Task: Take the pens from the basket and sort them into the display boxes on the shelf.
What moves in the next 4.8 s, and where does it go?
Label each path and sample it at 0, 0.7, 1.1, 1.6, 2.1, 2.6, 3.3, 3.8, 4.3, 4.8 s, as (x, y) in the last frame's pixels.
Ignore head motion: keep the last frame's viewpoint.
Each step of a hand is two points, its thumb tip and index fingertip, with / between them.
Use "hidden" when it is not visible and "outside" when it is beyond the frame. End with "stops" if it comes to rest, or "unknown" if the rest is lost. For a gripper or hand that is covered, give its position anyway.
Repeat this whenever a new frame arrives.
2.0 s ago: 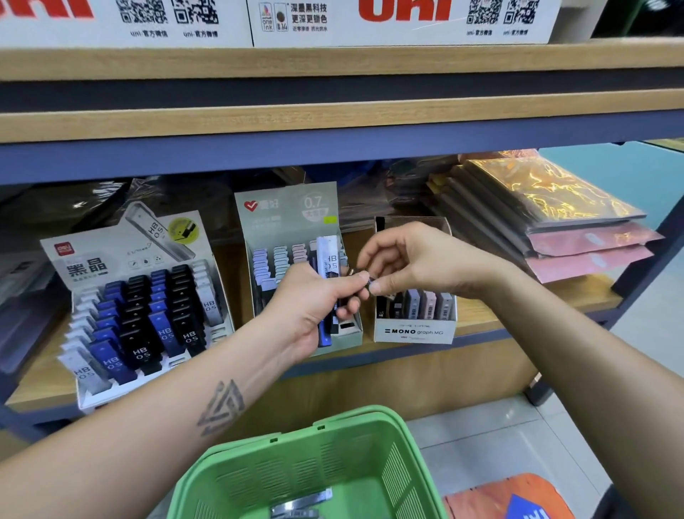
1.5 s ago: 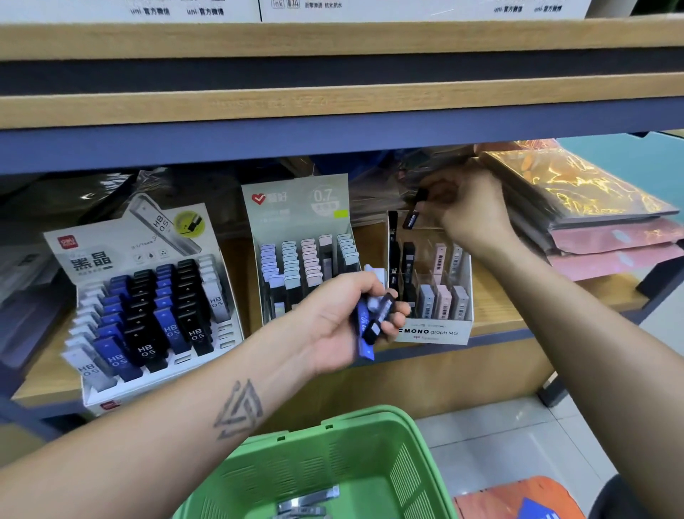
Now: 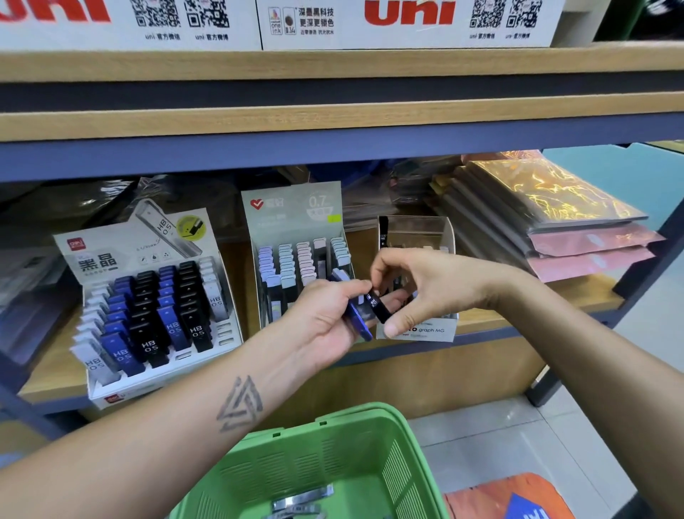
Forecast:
bunch of blue, grey and black lead cases: (356, 309) (362, 304) (357, 297) (351, 296) (343, 298) (350, 295) (364, 279) (363, 284) (357, 280) (349, 284)
black lead case: (377, 306) (407, 222) (397, 212) (396, 233) hidden hidden hidden hidden hidden hidden
light blue lead case: hidden hidden (374, 262) (366, 262) (359, 271) (400, 282) (424, 246) (414, 252) (411, 249) (419, 252)
grey HB lead case: hidden (362, 280) (363, 269) (358, 280) (361, 273) (365, 265) (372, 246) (370, 254) (359, 248) (357, 248)
left hand: (376, 291)/(381, 290) (388, 278)/(388, 280) (389, 274)/(382, 275) (377, 267)/(382, 273) (393, 282)/(376, 287) (396, 283)/(392, 284) (398, 261)/(398, 261) (396, 271)/(389, 268) (389, 260)/(382, 260) (376, 259)/(378, 268)
right hand: (386, 333)/(375, 289) (417, 212)/(415, 198) (407, 198)/(402, 187) (393, 222)/(388, 216) (354, 260)/(373, 257) (388, 259)/(387, 256) (446, 246)/(439, 234) (437, 258)/(428, 245) (437, 250)/(427, 238) (426, 237)/(419, 228)

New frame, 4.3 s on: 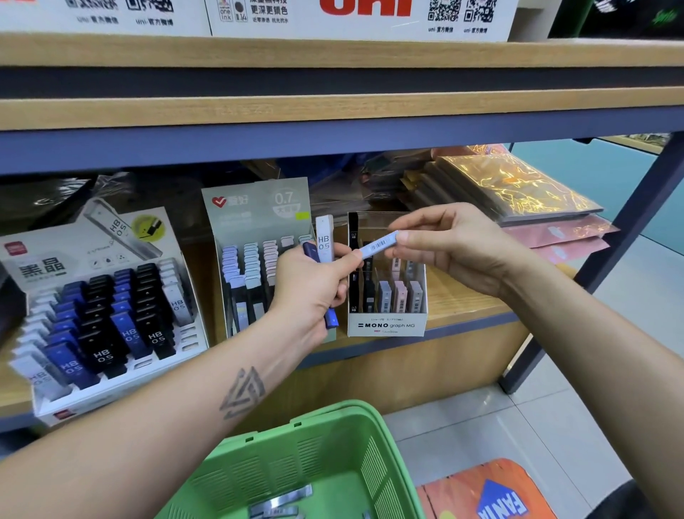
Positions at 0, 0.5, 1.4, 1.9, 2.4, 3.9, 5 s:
bunch of blue, grey and black lead cases: (324, 278) (315, 283) (331, 301) (305, 329) (197, 311) (81, 309) hidden
light blue lead case: (377, 245) (388, 248) (370, 260) stops
grey HB lead case: (325, 245) (322, 246) (342, 278) (349, 271) (248, 290) (148, 315) (148, 315)
blue HB lead case: hidden hidden hidden hidden (194, 311) (74, 305) (101, 341)
left hand: (356, 257)/(349, 257) (342, 256)/(344, 265) (349, 275)/(361, 278) (339, 290)/(341, 305) (211, 274)/(217, 287) (91, 312)/(79, 300) (60, 366)/(103, 311)
right hand: (402, 246)/(393, 233) (394, 233)/(387, 224) (363, 234)/(357, 239) (358, 245)/(354, 238) (248, 255)/(248, 251) (177, 282)/(146, 274) (114, 316)/(111, 312)

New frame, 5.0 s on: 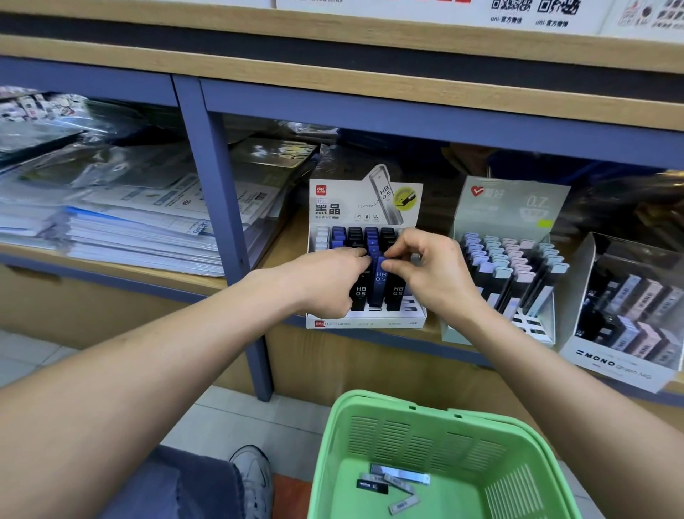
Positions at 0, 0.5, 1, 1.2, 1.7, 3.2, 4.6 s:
left hand: (345, 289)/(370, 258) (343, 291)/(366, 257) (380, 428)/(385, 428) (383, 484)/(385, 481) outside outside/(391, 503) outside
right hand: (384, 265)/(389, 262) (383, 274)/(380, 271) (430, 459)/(419, 458) outside/(438, 514) outside outside/(449, 518) outside

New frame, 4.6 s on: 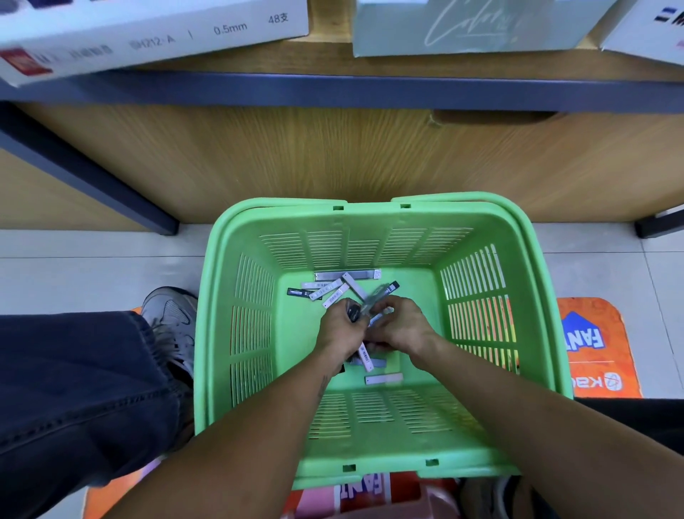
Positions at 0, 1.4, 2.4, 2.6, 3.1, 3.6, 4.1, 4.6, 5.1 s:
bunch of black, grey and pink lead cases: (361, 317) (376, 195) outside outside outside hidden hidden hidden hidden
grey HB lead case: (379, 296) (488, 177) outside outside outside outside stops
pink lead case: (364, 356) (305, 250) outside outside outside hidden hidden hidden outside
left hand: (365, 315)/(361, 318) (438, 229)/(415, 222) outside outside outside unknown
right hand: (366, 337)/(370, 320) (534, 169)/(514, 155) outside outside outside unknown

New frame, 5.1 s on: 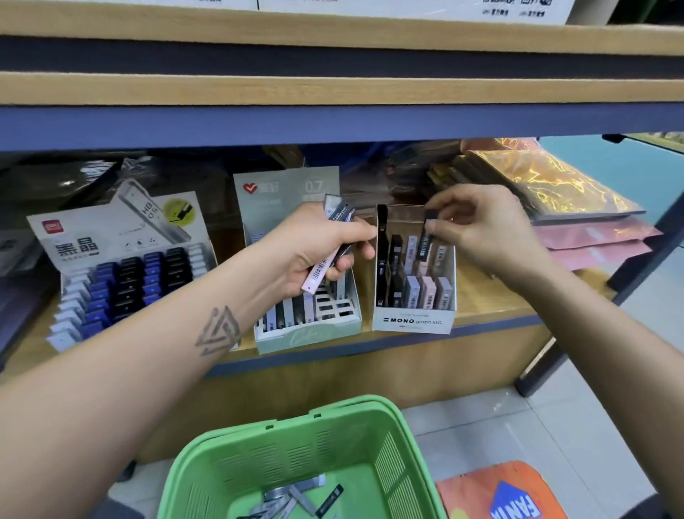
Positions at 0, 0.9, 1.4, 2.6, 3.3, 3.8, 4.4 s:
bunch of black, grey and pink lead cases: (335, 238) (331, 243) (328, 245) (379, 230) (385, 281) (381, 283) (375, 276)
black lead case: (426, 238) (404, 251) hidden hidden hidden hidden hidden
pink lead case: (320, 272) (315, 276) (321, 273) (412, 240) (430, 253) (426, 255) hidden
left hand: (371, 235)/(370, 238) (366, 242)/(366, 243) (360, 231)/(354, 234) (397, 218)/(394, 225) (397, 272)/(404, 264) (399, 275)/(406, 270) (395, 269)/(402, 260)
right hand: (427, 225)/(426, 208) (407, 242)/(407, 231) (391, 236)/(384, 231) (423, 229)/(423, 223) (442, 237)/(436, 229) (443, 249)/(440, 243) (399, 265)/(392, 258)

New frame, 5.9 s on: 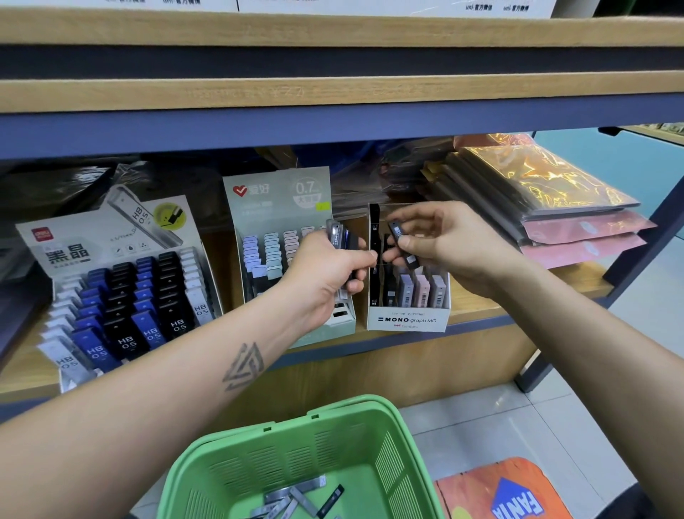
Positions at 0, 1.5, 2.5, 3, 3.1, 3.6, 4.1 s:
bunch of black, grey and pink lead cases: (342, 251) (352, 231) (323, 223) (331, 231) (332, 231) (333, 244) (333, 236)
dark lead case with pale label: (403, 245) (403, 243) (390, 214) (387, 218) (386, 218) hidden hidden
dark lead case with pale label: hidden hidden (337, 216) (345, 225) (348, 223) (365, 228) (366, 228)
left hand: (374, 261)/(366, 250) (380, 238)/(374, 234) (338, 217)/(349, 215) (348, 227)/(359, 228) (351, 233)/(361, 232) (356, 247)/(365, 242) (362, 244)/(362, 233)
right hand: (402, 243)/(389, 221) (395, 237)/(384, 212) (401, 197)/(392, 190) (403, 204)/(391, 199) (399, 197)/(389, 194) (376, 215)/(367, 207) (384, 219)/(376, 201)

